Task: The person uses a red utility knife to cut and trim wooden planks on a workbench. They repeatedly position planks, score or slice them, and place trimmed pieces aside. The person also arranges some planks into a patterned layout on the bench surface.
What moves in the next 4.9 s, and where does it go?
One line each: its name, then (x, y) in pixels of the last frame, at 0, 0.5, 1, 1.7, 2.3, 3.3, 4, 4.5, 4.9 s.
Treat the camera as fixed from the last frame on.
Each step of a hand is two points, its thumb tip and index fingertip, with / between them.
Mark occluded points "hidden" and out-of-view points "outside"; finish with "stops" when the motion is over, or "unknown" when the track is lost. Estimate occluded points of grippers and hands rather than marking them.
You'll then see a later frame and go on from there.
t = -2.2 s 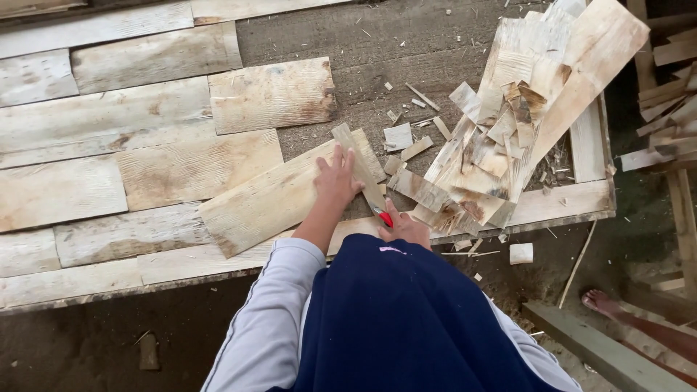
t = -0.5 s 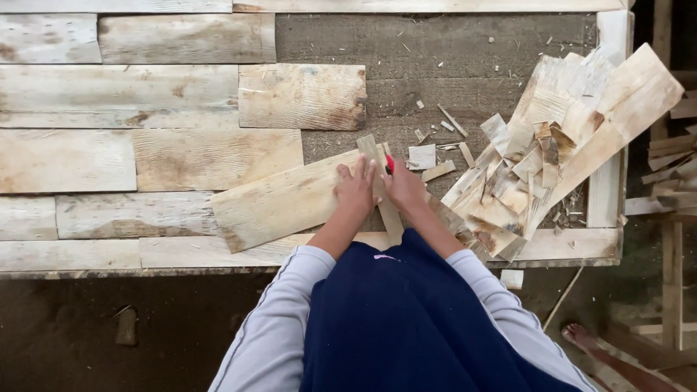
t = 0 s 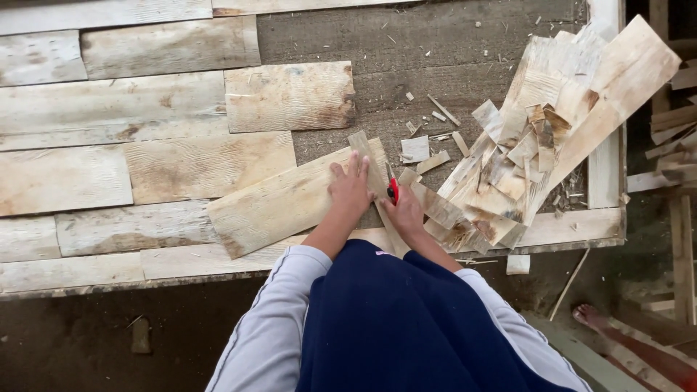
red utility knife: (393, 192) (392, 192) (391, 193) (376, 160) (383, 177) (389, 179) (374, 159) (392, 197) (399, 215)
right hand: (380, 199)/(393, 195) (380, 200)/(392, 195) (380, 200)/(392, 197) (369, 165)/(381, 163) (379, 188)/(390, 186) (380, 188)/(392, 189) (369, 167)/(381, 165) (385, 208)/(397, 206) (392, 224)/(407, 223)

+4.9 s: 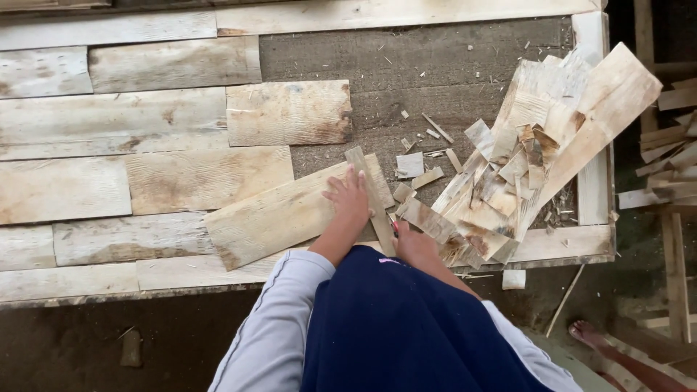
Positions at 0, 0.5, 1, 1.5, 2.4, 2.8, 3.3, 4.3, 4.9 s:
red utility knife: (394, 228) (372, 169) (374, 182) (391, 219) (367, 162) (370, 171) (393, 227) (382, 213) (454, 183)
long narrow wooden straightedge: (375, 206) (375, 203) (377, 205) (374, 204) (374, 203) (375, 203) (375, 204) (372, 200) (484, 185)
left hand: (372, 213)/(360, 174) (371, 215)/(361, 174) (371, 213)/(362, 175) (372, 214)/(361, 174) (374, 215)/(360, 174) (372, 215)/(361, 174) (371, 213)/(360, 173) (358, 210)/(343, 168) (348, 182)/(343, 172)
right hand: (388, 237)/(402, 236) (365, 176)/(377, 176) (370, 186)/(380, 187) (385, 229)/(397, 228) (357, 169)/(371, 169) (364, 178)/(375, 177) (387, 234)/(399, 233) (365, 233)/(385, 215) (437, 192)/(450, 182)

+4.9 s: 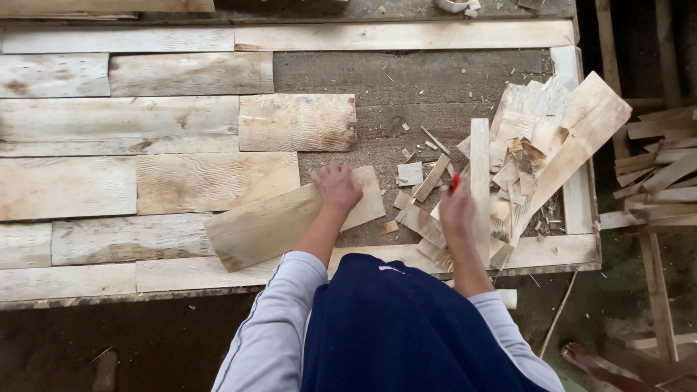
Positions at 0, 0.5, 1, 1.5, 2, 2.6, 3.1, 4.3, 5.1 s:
red utility knife: (454, 184) (419, 189) (423, 188) (396, 191) (443, 202) (425, 222) (433, 149) (412, 177) (416, 198)
wide pale wood veneer plank: (294, 217) (320, 189) (318, 139) (305, 114) (345, 121) (346, 126) (346, 96) (349, 91) (347, 123)
long narrow wooden straightedge: (480, 191) (506, 209) stops
gray-brown rectangular veneer scrap: (423, 223) (423, 223) (423, 223) (408, 221) (420, 230) stops
left hand: (353, 184)/(348, 175) (370, 176)/(367, 174) (348, 172)/(352, 176) (358, 156)/(357, 161) (396, 155)/(396, 161) (397, 156)/(397, 161) (395, 129)/(398, 132) (390, 117)/(395, 122) (391, 153)/(393, 158)
right hand: (439, 192)/(451, 183) (400, 183)/(408, 177) (413, 172)/(417, 175) (397, 198)/(383, 171) (451, 213)/(447, 183) (431, 229)/(419, 203) (432, 153)/(433, 147) (413, 177)/(395, 162) (422, 206)/(413, 192)

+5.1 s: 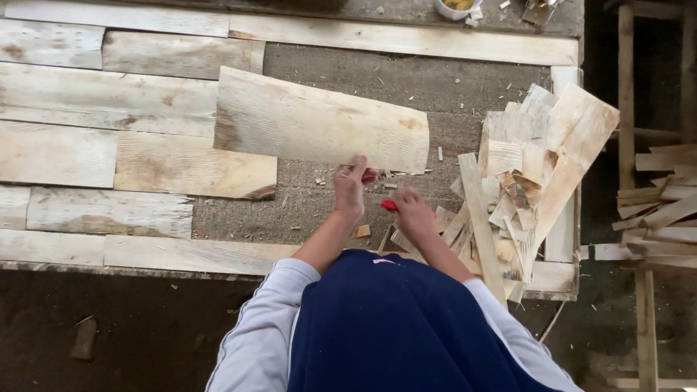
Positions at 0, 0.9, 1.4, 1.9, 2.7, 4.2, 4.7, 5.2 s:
red utility knife: (393, 207) (430, 203) (382, 182) (399, 207) (408, 209) stops
wide pale wood veneer plank: (321, 123) (321, 148) (342, 155) (344, 157) (358, 169) (360, 177) stops
left hand: (363, 158)/(366, 163) (356, 178)/(360, 183) (368, 187)/(371, 193) (371, 187)/(371, 189) (353, 193)/(352, 192) (341, 207)/(340, 178) stops
right hand: (398, 215)/(391, 200) (417, 196)/(426, 200) (383, 189)/(383, 177) (387, 198)/(392, 190) (393, 198)/(400, 196) (393, 200)/(399, 199) stops

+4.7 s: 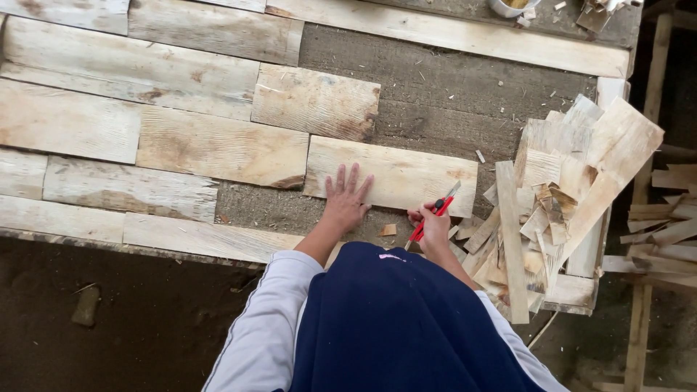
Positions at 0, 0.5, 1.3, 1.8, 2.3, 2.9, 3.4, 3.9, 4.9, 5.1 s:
red utility knife: (435, 212) (433, 213) (423, 208) (398, 171) (391, 156) (388, 148) (388, 147) (390, 145) (374, 193) (374, 192)
left hand: (370, 207)/(372, 178) (370, 206)/(372, 178) (373, 208)/(371, 178) (358, 183)/(356, 158) (359, 183)/(351, 145) (360, 183)/(351, 144) (360, 182)/(352, 144) (360, 183)/(352, 144) (364, 208)/(358, 167) (361, 205)/(359, 167)
right hand: (422, 206)/(429, 204) (421, 207)/(428, 205) (413, 203)/(417, 202) (393, 172)/(397, 165) (390, 151)/(390, 143) (387, 143)/(386, 133) (387, 143)/(386, 132) (389, 142)/(389, 132) (377, 205)/(377, 188) (377, 205)/(377, 187)

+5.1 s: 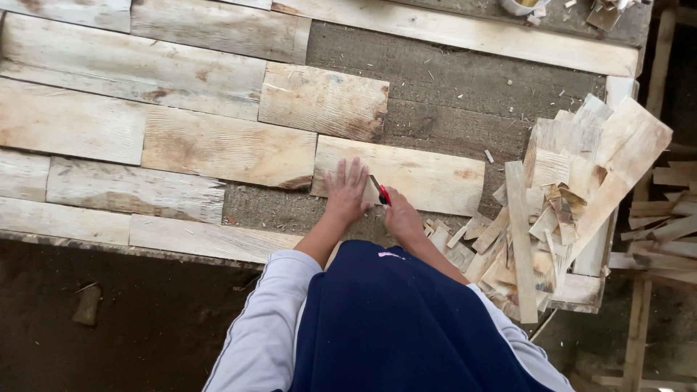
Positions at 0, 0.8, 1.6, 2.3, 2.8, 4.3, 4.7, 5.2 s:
red utility knife: (382, 194) (390, 187) (406, 144) (394, 116) (396, 117) (402, 194) (402, 202) (437, 220)
left hand: (369, 206)/(367, 169) (369, 205)/(365, 168) (377, 179)/(366, 153) (370, 164)/(345, 132) (370, 166)/(348, 135) (380, 204)/(369, 161) (380, 204)/(371, 160) (417, 210)/(426, 192)
right hand: (386, 207)/(385, 189) (388, 196)/(389, 182) (389, 148)/(402, 143) (379, 127)/(390, 114) (381, 126)/(395, 117) (392, 198)/(402, 189) (393, 208)/(402, 194) (433, 218)/(437, 220)

